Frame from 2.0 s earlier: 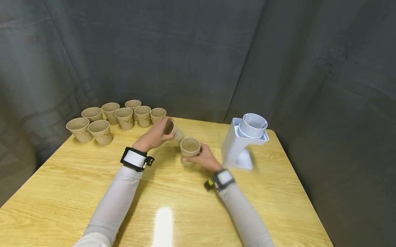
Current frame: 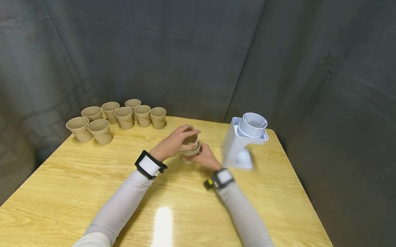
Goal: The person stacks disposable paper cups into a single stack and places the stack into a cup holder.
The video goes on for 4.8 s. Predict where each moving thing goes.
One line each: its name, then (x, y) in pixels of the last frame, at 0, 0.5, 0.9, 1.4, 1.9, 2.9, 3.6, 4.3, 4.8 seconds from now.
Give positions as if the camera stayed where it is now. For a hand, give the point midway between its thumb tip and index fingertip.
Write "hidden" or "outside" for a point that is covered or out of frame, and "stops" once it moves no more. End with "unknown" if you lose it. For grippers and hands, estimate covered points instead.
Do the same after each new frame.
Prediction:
brown paper cup: (158, 117) (158, 117) (158, 117) (158, 117) (158, 117) (158, 117) (163, 117) (163, 124) (161, 130)
left hand: (201, 139) (203, 146) (202, 146) (195, 139) (178, 127) (168, 116) (167, 117) (169, 122) (167, 128)

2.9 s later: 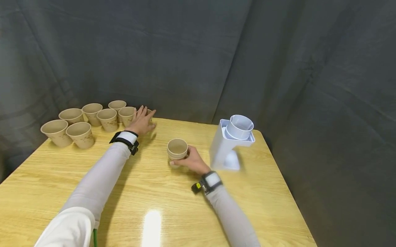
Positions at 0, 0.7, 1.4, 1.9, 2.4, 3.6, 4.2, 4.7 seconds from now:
brown paper cup: (148, 118) (149, 120) (149, 127) (147, 134) (145, 140) (158, 134) (171, 132) (175, 138)
left hand: (155, 117) (154, 119) (156, 124) (154, 131) (152, 140) (163, 126) (173, 125) (178, 129)

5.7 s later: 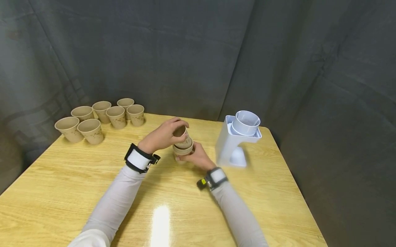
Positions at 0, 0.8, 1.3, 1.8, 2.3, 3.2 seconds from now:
brown paper cup: (181, 137) (185, 139) (187, 143) (188, 143) (184, 145) (183, 144)
left hand: (190, 132) (193, 141) (195, 146) (195, 147) (187, 144) (118, 122)

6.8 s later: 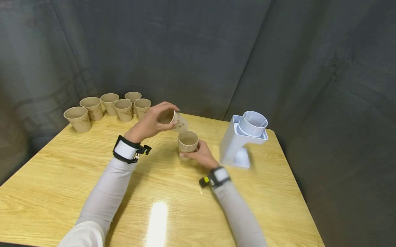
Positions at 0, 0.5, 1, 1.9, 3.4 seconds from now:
brown paper cup: (174, 121) (183, 130) (187, 134) (191, 138) (187, 140)
left hand: (179, 118) (187, 126) (194, 129) (201, 136) (153, 122)

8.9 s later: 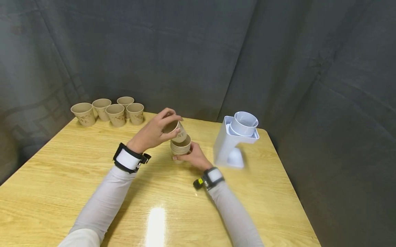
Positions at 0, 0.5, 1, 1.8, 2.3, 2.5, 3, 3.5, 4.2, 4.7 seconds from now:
brown paper cup: (176, 130) (178, 134) (180, 136) (183, 137) (184, 139) (184, 139) (184, 139) (183, 141) stops
left hand: (182, 126) (186, 130) (189, 134) (193, 139) (195, 142) (195, 142) (195, 141) (190, 133) (146, 113) (144, 107)

